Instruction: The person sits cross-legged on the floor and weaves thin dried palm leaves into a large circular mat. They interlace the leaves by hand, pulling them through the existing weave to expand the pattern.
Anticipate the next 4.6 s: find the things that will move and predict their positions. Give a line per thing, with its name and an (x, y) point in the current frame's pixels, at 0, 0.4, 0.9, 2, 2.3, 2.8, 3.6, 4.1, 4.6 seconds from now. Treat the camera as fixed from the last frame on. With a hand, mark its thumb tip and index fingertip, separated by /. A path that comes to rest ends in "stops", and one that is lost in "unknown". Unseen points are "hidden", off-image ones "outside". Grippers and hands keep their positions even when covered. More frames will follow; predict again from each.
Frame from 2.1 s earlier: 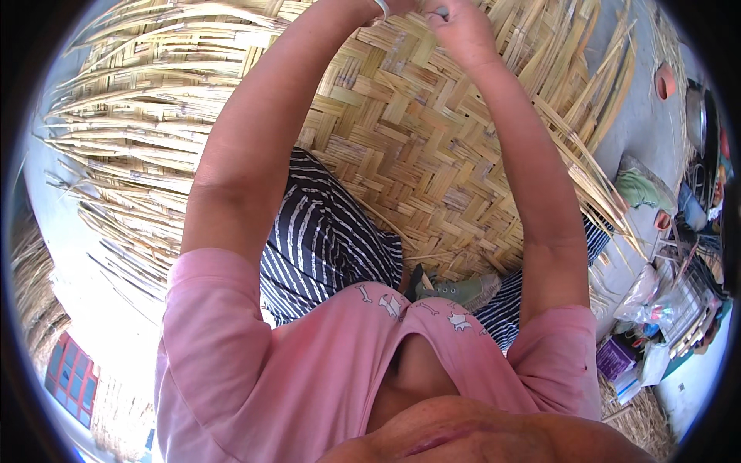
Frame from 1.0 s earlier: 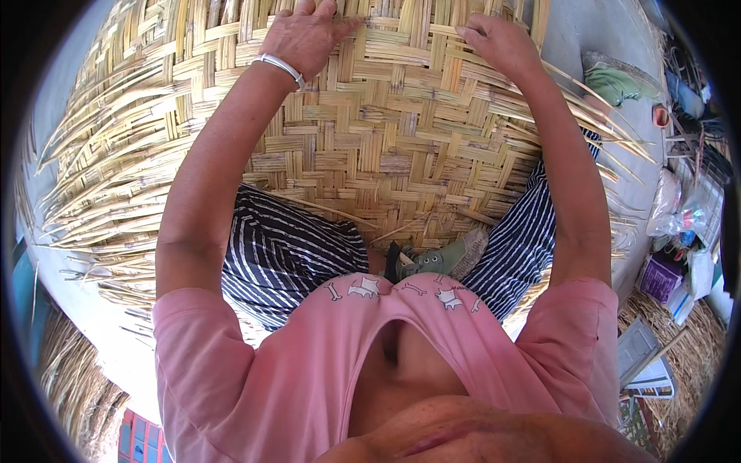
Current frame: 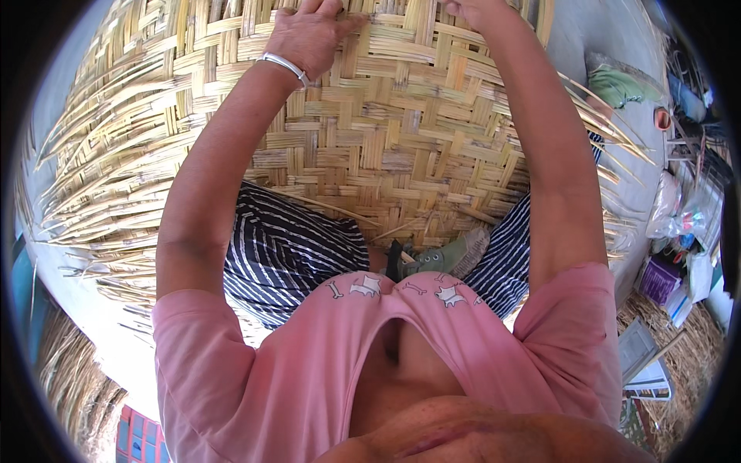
long yellow-green palm leaf strip: hidden hidden hidden (543, 256) (574, 287) (606, 339) (519, 268) (506, 251) (462, 272)
left hand: (341, 43)/(361, 17) (347, 38)/(364, 12) (328, 37)/(365, 10) (317, 118)/(323, 88) (330, 140)/(340, 111) (553, 336)/(561, 317) (376, 309)/(376, 290) (409, 282)/(410, 271) (428, 290)/(428, 281)
right hand: outside outside outside/(439, 1) (508, 289)/(510, 289) (554, 292)/(550, 290) (696, 359)/(689, 350) (572, 252)/(557, 232) (550, 237)/(538, 215) (459, 283)/(450, 266)

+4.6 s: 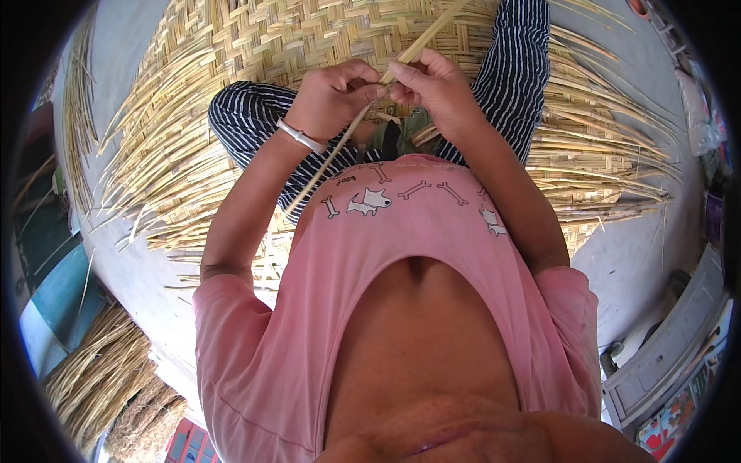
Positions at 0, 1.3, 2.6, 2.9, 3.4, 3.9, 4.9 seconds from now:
long yellow-green palm leaf strip: (398, 64) (386, 90) (391, 99) (392, 100) (385, 103) (388, 78) (392, 86)
left hand: (379, 91)/(377, 85) (380, 99)/(379, 96) (390, 122)/(384, 121) (379, 133)/(373, 132) (350, 149)/(351, 149) (383, 93)/(381, 90) (380, 98)/(384, 88)
right hand: (392, 65)/(388, 64) (393, 76)/(390, 74) (390, 74)/(391, 74) (412, 55)/(411, 52) (441, 39)/(441, 37) (404, 51)/(399, 44) (432, 40)/(416, 31)

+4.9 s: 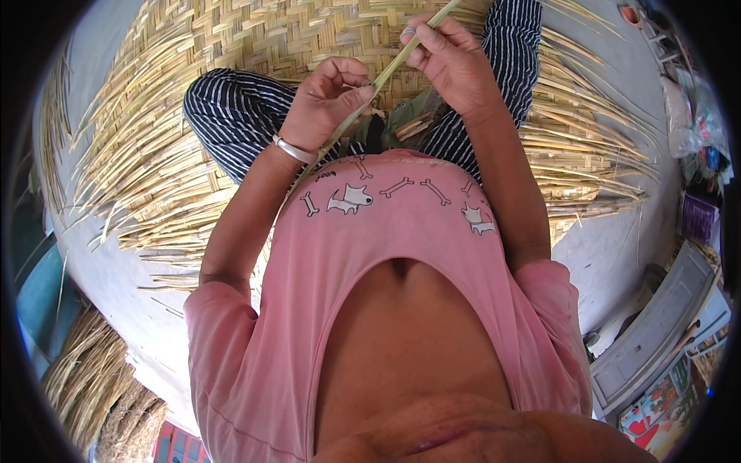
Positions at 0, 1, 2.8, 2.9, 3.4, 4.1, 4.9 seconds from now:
long yellow-green palm leaf strip: (383, 78) (361, 96) (347, 112) (345, 107) (350, 111) (363, 94) (359, 102)
left hand: (370, 90)/(375, 79) (349, 107)/(354, 105) (315, 145)/(317, 150) (322, 132)/(323, 136) (330, 129)/(328, 132) (345, 109)/(342, 108) (374, 67)/(375, 55)
right hand: (429, 33)/(413, 23) (397, 54)/(391, 58) (490, 29)/(478, 23) (435, 36)/(425, 34) (381, 69)/(381, 71) (395, 56)/(385, 54) (376, 75)/(372, 71)

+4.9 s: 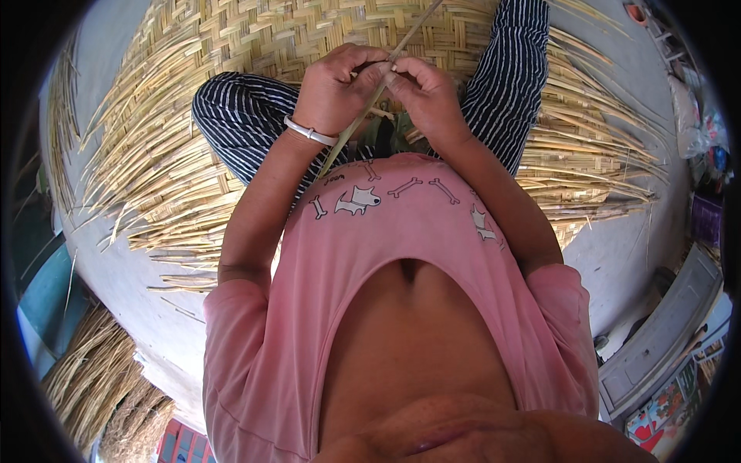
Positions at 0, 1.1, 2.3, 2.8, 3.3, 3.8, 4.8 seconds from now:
long yellow-green palm leaf strip: (368, 104) (383, 81) (381, 79) stops
left hand: (383, 69)/(384, 58) (376, 89)/(377, 75) (372, 85)/(366, 79) (376, 84)/(372, 85) (373, 86)/(362, 94) (373, 87)/(364, 85) (373, 83)/(367, 90)

